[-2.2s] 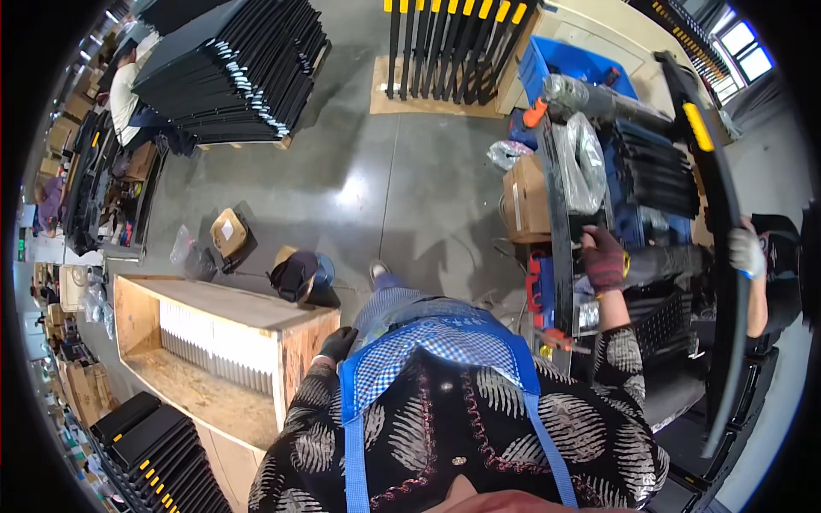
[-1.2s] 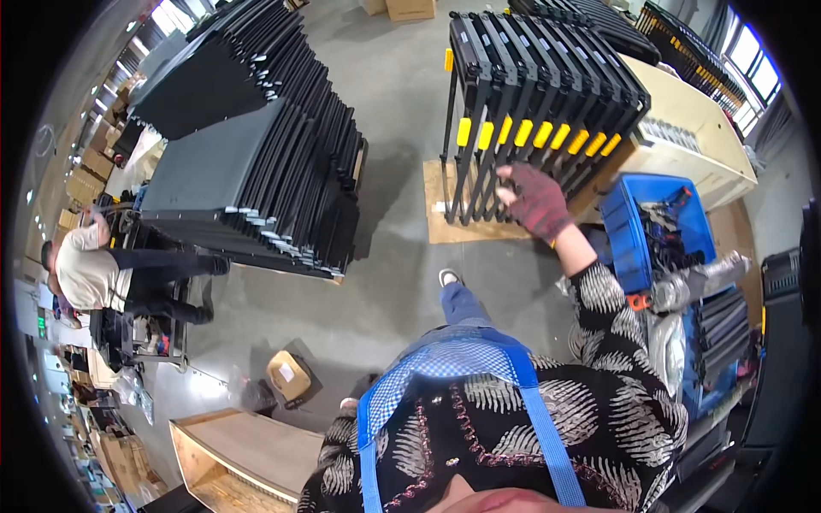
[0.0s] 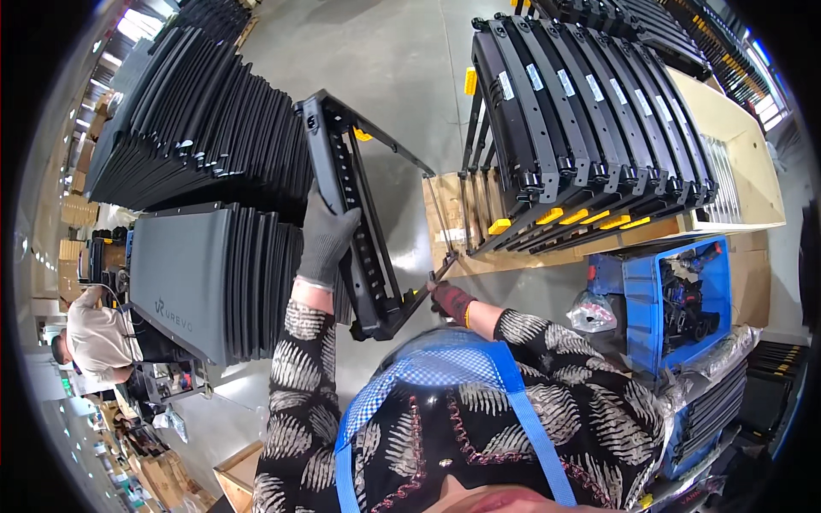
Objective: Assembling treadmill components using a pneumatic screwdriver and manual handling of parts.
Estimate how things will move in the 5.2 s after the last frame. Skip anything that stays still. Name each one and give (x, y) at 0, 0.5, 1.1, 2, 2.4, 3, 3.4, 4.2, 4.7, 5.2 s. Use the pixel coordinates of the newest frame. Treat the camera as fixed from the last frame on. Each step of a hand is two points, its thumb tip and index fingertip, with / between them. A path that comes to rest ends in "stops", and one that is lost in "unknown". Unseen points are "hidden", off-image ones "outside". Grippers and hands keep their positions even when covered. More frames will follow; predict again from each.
black metal treadmill frame with yellow pads: (378, 212) (352, 278) (272, 282) (583, 305) (667, 379) (685, 412) (665, 421) (666, 420) (687, 419) (687, 419)
black and white sheet of perforated pads: hidden hidden hidden hidden (637, 510) (637, 510) (637, 510) outside outside (679, 474)
left hand: (361, 207)/(331, 177) (329, 337)/(301, 316) (318, 467)/(290, 462) (378, 460)/(354, 441) (589, 396)/(582, 364) (763, 329)/(754, 316) (739, 342)/(742, 323) (726, 386)/(735, 369) (673, 486)/(680, 478) (667, 475)/(679, 463)
right hand: (424, 281)/(427, 286) (410, 307)/(408, 318) (376, 309)/(369, 320) (665, 460)/(652, 469) (656, 507)/(648, 509) outside outside outside outside (670, 478)/(681, 472)

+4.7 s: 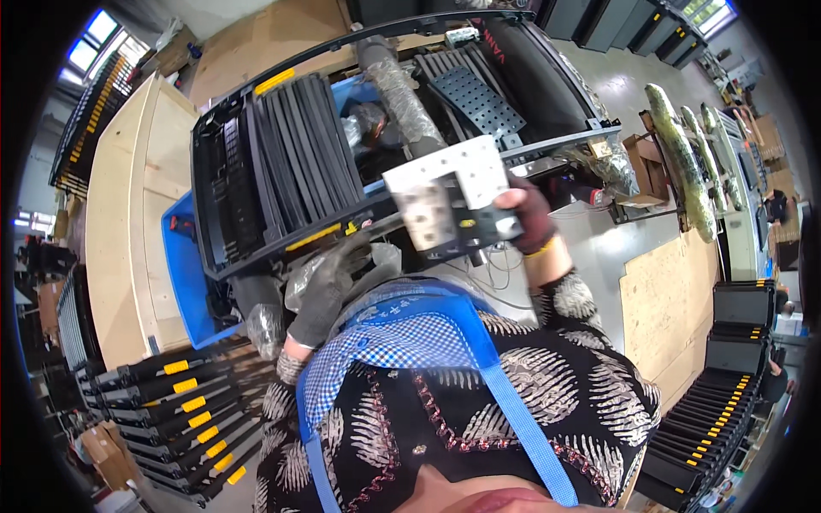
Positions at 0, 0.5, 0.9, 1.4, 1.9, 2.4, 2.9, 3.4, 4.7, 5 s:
black and white sheet of perforated pads: (452, 199) (320, 295) (310, 316) (294, 335) (293, 342) (296, 337) (366, 291) (457, 245) (495, 203) (510, 196)
left hand: (363, 263)/(356, 236) (334, 313)/(314, 289) (307, 316)/(308, 299) (293, 339)/(292, 322) (289, 351)/(289, 336) (292, 347)/(281, 330) (371, 305)/(358, 277) (442, 267)/(437, 247) (483, 211)/(465, 202) (492, 212)/(481, 197)
right hand: (506, 191)/(473, 170) (353, 276)/(342, 246) (323, 291)/(310, 279) (279, 224)/(283, 216) (280, 221)/(284, 216) (286, 287)/(278, 277) (368, 287)/(369, 279) (505, 129)/(503, 126) (482, 199)/(487, 192) (502, 203)/(508, 197)

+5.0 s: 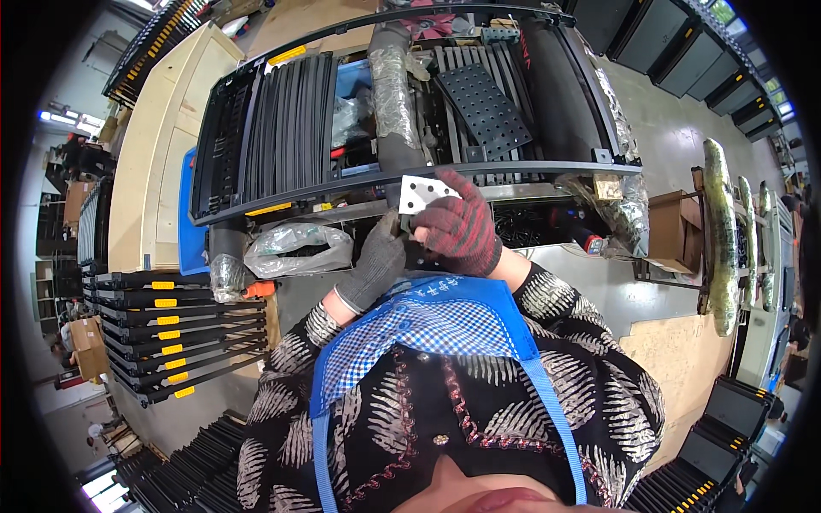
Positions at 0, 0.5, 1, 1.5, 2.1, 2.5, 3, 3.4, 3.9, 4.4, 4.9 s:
black and white sheet of perforated pads: (430, 218) (421, 228) (424, 231) (428, 229) (488, 212) (516, 185) hidden hidden hidden hidden hidden
left hand: (420, 230)/(418, 211) (401, 239)/(404, 218) (405, 243)/(405, 219) (413, 231)/(410, 215) (438, 222)/(441, 218) (396, 255)/(409, 247) (317, 397)/(320, 384) (329, 487)/(330, 476) outside/(336, 512) outside outside
right hand: (423, 223)/(427, 219) (609, 141)/(608, 138) (601, 146)/(600, 144) (606, 141)/(611, 135) (516, 207)/(501, 207) (510, 203)/(511, 206) (420, 240)/(425, 243) (287, 422)/(289, 420) (258, 499)/(252, 497) outside (253, 510)/(247, 507)

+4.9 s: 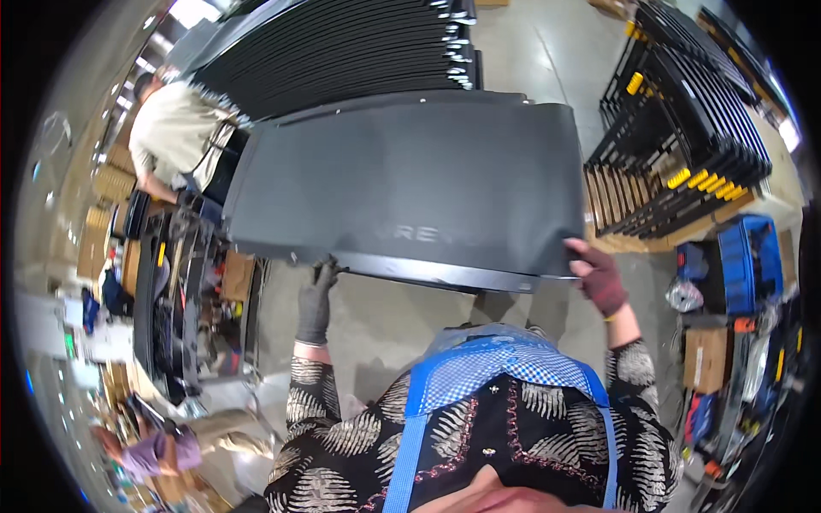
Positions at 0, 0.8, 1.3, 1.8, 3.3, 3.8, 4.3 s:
dark UREVO treadmill deck with belt: (404, 186) (463, 209) (489, 217) (714, 286) hidden hidden hidden
left hand: (332, 266)/(335, 258) (386, 141)/(374, 126) (379, 158)/(365, 153) (685, 299)/(710, 222) unknown
right hand: (575, 264)/(567, 242) (450, 296)/(447, 307) (511, 301)/(490, 304) (657, 394)/(643, 385) unknown

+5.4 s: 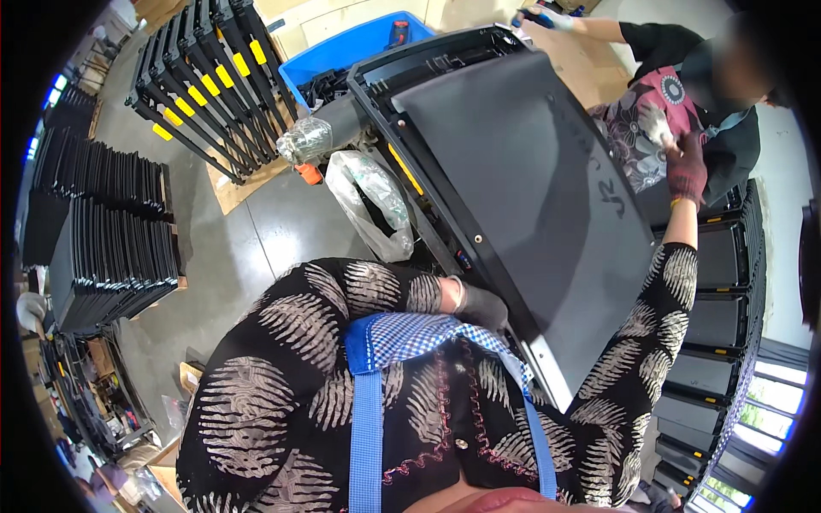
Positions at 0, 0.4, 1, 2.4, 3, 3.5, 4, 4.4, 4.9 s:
dark UREVO treadmill deck with belt: (539, 205) (524, 193) (540, 209) stops
orange pneumatic screwdriver: (455, 364) (455, 364) (455, 364) (462, 378) (408, 415) (466, 447) (500, 409) (498, 379) (504, 370)
left hand: (502, 351)/(486, 335) (402, 222)/(398, 221) (392, 227)/(388, 228) (397, 210)/(393, 225) (423, 260)/(420, 257) (431, 267)/(430, 265) (445, 272)/(444, 281) (430, 280)/(425, 279) (457, 261)/(460, 271)
right hand: (663, 138)/(680, 131) (609, 189)/(625, 168) (503, 359)/(509, 350) (460, 370)/(463, 376) (409, 410)/(419, 407) (461, 443)/(481, 447) (485, 419)/(547, 418) (468, 377)/(541, 369) (477, 361)/(540, 367)

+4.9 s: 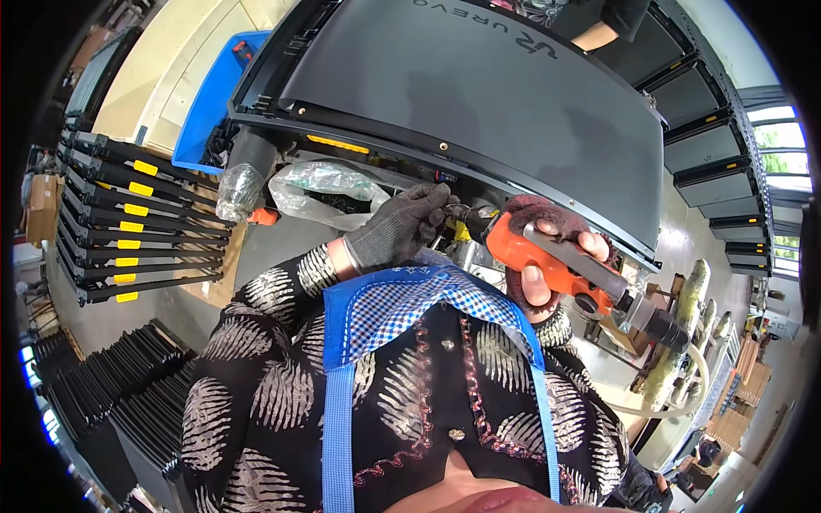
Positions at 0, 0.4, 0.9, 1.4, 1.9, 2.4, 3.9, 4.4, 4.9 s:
orange pneumatic screwdriver: (555, 260) (541, 226) (506, 137) (486, 54) (471, 76) (490, 105) stops
metal socket wrench: hidden hidden hidden hidden hidden hidden (350, 208) (369, 224) (379, 226)
left hand: (441, 192)/(450, 198) (458, 166)/(462, 174) (438, 143)/(451, 133) (425, 152)/(440, 147) (359, 174)/(372, 183) (438, 214)/(431, 219) (355, 196)/(361, 186) (392, 213)/(399, 205) (399, 198)/(407, 209)
right hand: (525, 269)/(585, 236) (499, 229)/(555, 202) (465, 143)/(503, 101) (459, 66)/(473, 37) (446, 90)/(465, 59) (507, 230)/(520, 216) (451, 269)/(446, 262) (443, 257)/(436, 248) (472, 246)/(476, 239)

